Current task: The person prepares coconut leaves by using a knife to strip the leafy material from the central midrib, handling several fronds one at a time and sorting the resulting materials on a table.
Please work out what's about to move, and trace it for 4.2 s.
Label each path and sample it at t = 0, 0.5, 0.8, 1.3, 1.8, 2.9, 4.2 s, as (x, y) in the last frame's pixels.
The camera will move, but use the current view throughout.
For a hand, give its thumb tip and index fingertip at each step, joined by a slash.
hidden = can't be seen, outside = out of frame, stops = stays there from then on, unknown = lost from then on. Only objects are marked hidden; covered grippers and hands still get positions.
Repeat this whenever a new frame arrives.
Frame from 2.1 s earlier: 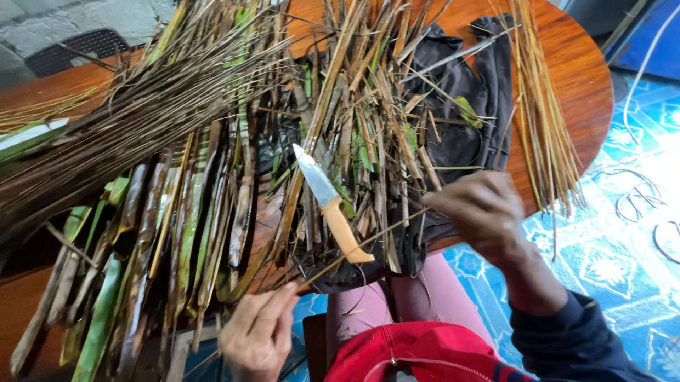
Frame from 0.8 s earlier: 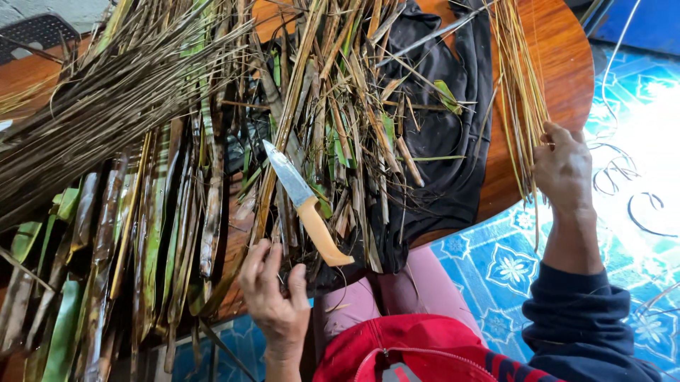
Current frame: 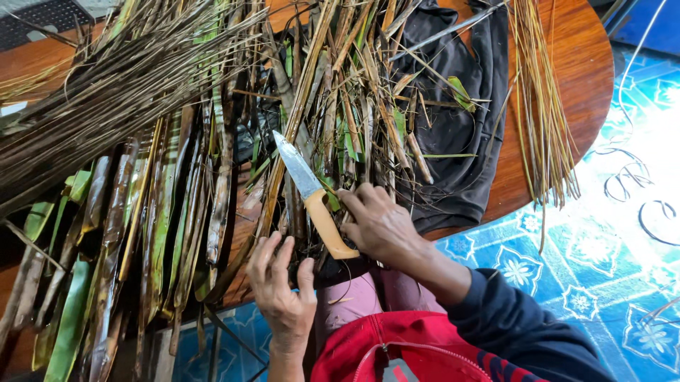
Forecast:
knife with orange handle: (312, 194) (312, 194) (309, 195) (350, 171) (424, 106) (375, 124) (372, 110)
golden-brown coconut leaflet: (299, 98) (299, 98) (299, 98) (299, 98) (299, 98) (305, 96) (328, 77)
pile of leaf scraps: (356, 117) (356, 117) (356, 117) (356, 117) (356, 117) (342, 138) (353, 119)
left hand: (308, 258)/(293, 240) (277, 255)/(260, 239) (281, 251)/(259, 232) (273, 204)/(243, 193) (310, 205)/(273, 182) (307, 224)/(279, 187) (337, 185)/(299, 130)
right hand: (343, 224)/(339, 192) (350, 208)/(336, 190) (322, 253)/(314, 212) (392, 222)/(383, 204) (408, 163)/(415, 140) (374, 176)/(375, 164) (376, 164)/(390, 149)

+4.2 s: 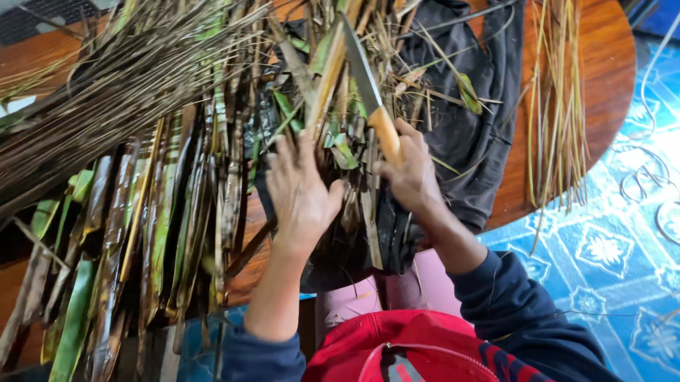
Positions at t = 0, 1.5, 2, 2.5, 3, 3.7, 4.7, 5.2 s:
knife with orange handle: (375, 108) (254, 210) (258, 209) (250, 210) (295, 188) (378, 131) (374, 146) (372, 158)
bundle of yellow stripped midribs: (557, 106) (543, 58) (542, 70) (533, 89) stops
brown coconut leaflet: hidden hidden hidden hidden hidden (225, 161) (248, 95) (235, 102)
golden-brown coconut leaflet: (329, 74) (316, 100) stops
left hand: (338, 185)/(299, 130) (291, 236)/(288, 223) (292, 237)/(291, 223) (290, 240)/(286, 222) (330, 231)/(322, 211) (351, 189)/(323, 159) (253, 121)/(265, 119) (223, 138)/(217, 143)
right hand: (378, 165)/(393, 149) (556, 116)/(547, 97) (557, 102)/(576, 73) (598, 174)/(638, 149) (408, 180)/(407, 165) (364, 118)/(349, 104) (356, 121)/(338, 119) (355, 135)/(353, 123)

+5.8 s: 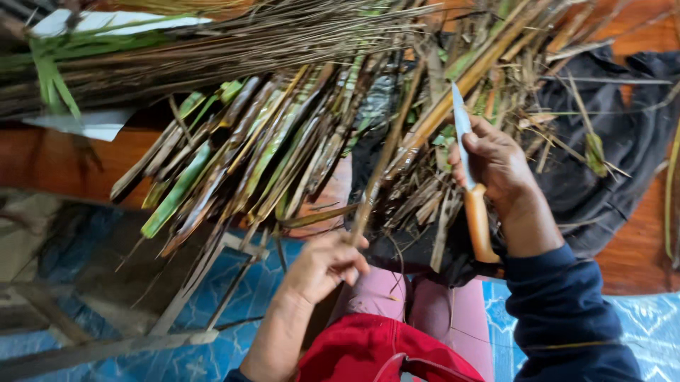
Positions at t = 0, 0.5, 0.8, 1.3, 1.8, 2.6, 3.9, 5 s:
knife with orange handle: (471, 175) (475, 174) (474, 175) (470, 182) (474, 181) (485, 198) stops
brown coconut leaflet: (402, 117) (411, 156) (409, 153) (396, 145) (437, 101) (489, 116) (490, 111) (497, 101)
golden-brown coconut leaflet: (467, 85) (467, 85) (467, 85) (467, 85) (467, 85) (467, 85) (436, 90) (456, 83)
left hand: (355, 252)/(368, 241) (388, 327)/(393, 312) (389, 326)/(388, 312) (335, 320)/(333, 312) (397, 246)/(399, 243) (430, 211)/(406, 216) (393, 175)/(389, 165) (423, 118)/(422, 101)

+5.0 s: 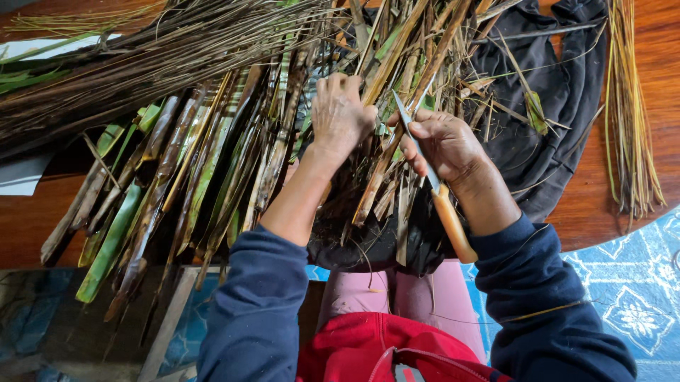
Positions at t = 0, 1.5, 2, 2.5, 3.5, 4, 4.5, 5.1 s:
knife with orange handle: (433, 178) (402, 120) (441, 61) (469, 100) (415, 167) (396, 175) (395, 175) (395, 183)
brown coconut leaflet: (427, 80) (359, 40) (383, 35) (416, 97) (395, 89) (386, 67) (380, 41) (373, 41)
golden-brown coconut leaflet: (388, 64) (351, 124) (351, 124) (342, 102) (360, 34) stops
left hand: (363, 106)/(358, 87) (514, 290)/(514, 259) (447, 252)/(450, 241) (318, 190)/(291, 163) (314, 198)/(305, 182) (311, 187)/(305, 169) (344, 139)/(351, 140) (336, 128)/(347, 133)
right hand: (413, 126)/(393, 118) (363, 60)/(347, 63) (406, 0)/outside (438, 64)/(415, 64) (390, 121)/(382, 122) (358, 132)/(369, 136) (358, 135)/(348, 121) (358, 135)/(342, 113)

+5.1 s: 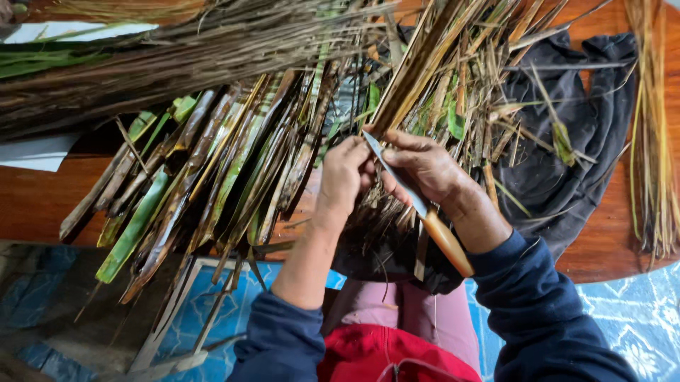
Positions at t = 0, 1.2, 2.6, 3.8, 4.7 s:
knife with orange handle: (419, 205) (420, 203) (439, 146) (567, 118) (440, 181)
brown coconut leaflet: (412, 64) (404, 66) (388, 108) (360, 117) (437, 100)
left hand: (365, 143)/(374, 150) (359, 144)/(369, 133) (304, 215)/(314, 202) (248, 215)/(254, 206) (361, 166)/(361, 131)
right hand: (386, 153)/(373, 130) (386, 153)/(375, 121) (421, 92)/(415, 91) (578, 62)/(580, 51) (420, 121)/(413, 107)

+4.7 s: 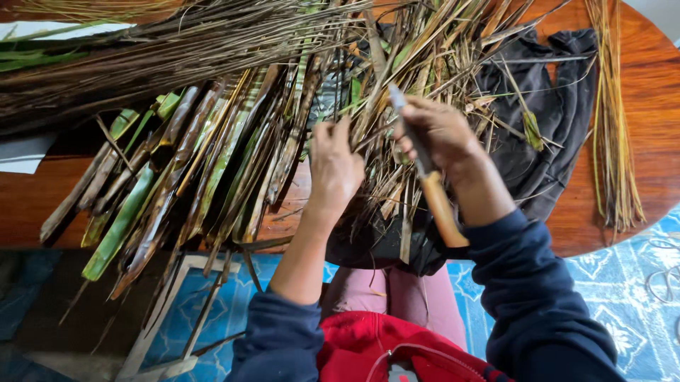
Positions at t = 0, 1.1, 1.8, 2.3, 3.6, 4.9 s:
knife with orange handle: (425, 168) (407, 192) (426, 175) (408, 197) (402, 203) (426, 176)
brown coconut leaflet: (420, 90) (435, 87) (442, 85) (436, 95) (431, 97) (423, 100)
left hand: (350, 155)/(349, 121) (362, 147)/(353, 136) (364, 159)/(368, 168) (349, 146)/(357, 146) (345, 164)/(356, 168) (347, 175)/(356, 172)
right hand: (405, 110)/(397, 98) (374, 148)/(358, 123) (405, 120)/(394, 101) (374, 153)/(357, 124) (366, 163)/(347, 136) (404, 122)/(391, 97)

